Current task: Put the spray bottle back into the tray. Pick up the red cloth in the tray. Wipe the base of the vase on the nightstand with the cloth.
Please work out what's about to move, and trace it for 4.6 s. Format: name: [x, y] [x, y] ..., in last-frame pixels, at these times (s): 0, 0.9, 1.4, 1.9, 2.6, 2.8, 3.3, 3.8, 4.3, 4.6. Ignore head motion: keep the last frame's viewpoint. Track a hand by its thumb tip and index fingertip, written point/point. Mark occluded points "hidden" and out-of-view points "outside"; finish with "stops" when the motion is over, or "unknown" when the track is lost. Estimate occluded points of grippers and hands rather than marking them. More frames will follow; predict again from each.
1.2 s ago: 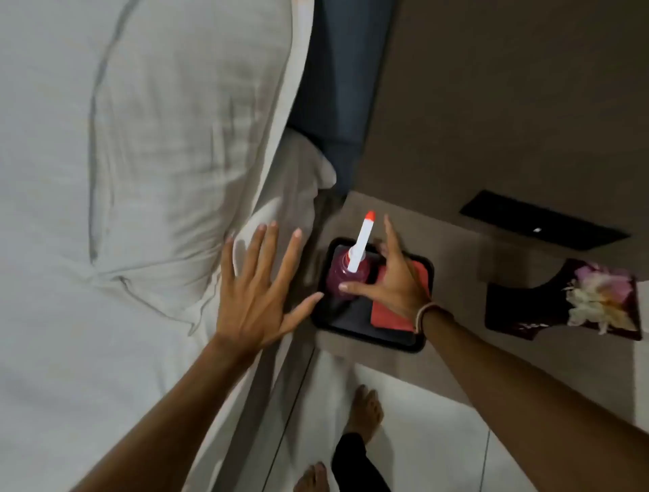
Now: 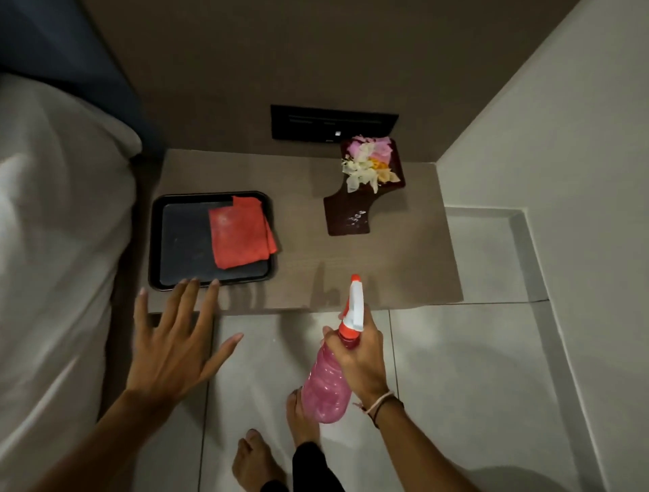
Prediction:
pink spray bottle: [333, 369] [118, 247] [93, 233] [161, 203] stops
red cloth: [241, 234] [241, 234] [241, 234] [238, 229] [295, 273] [324, 293] [358, 312] [407, 245] [366, 209] [316, 227]
left hand: [236, 332]/[206, 288] [119, 346]/[74, 302] [124, 328]/[85, 288] [227, 253]/[216, 246] [289, 281]/[291, 265] [311, 241]/[300, 236] [403, 198]/[408, 153] [399, 159]/[403, 135] [399, 159]/[400, 136] [398, 164]/[402, 140]
right hand: [322, 330]/[338, 316] [133, 213]/[162, 197] [118, 239]/[152, 187] [273, 250]/[266, 233] [328, 252]/[295, 255] [349, 283]/[328, 276] [373, 307]/[365, 298] [394, 244]/[417, 237] [339, 215]/[374, 207] [306, 246]/[319, 220]

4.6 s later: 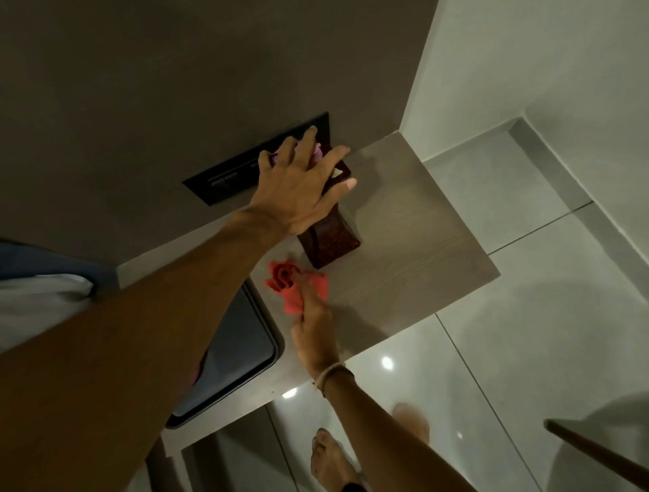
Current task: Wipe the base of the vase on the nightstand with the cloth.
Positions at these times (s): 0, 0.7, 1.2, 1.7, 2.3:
red cloth: [297, 284] [322, 271] [366, 237] [355, 349] [227, 334]
left hand: [348, 183]/[341, 147] [350, 186]/[339, 150] [353, 192]/[342, 155] [359, 215]/[333, 157] [224, 356]/[218, 335]
right hand: [297, 310]/[297, 275] [307, 295]/[316, 258] [352, 261]/[371, 228] [368, 343]/[352, 324] [251, 318]/[257, 291]

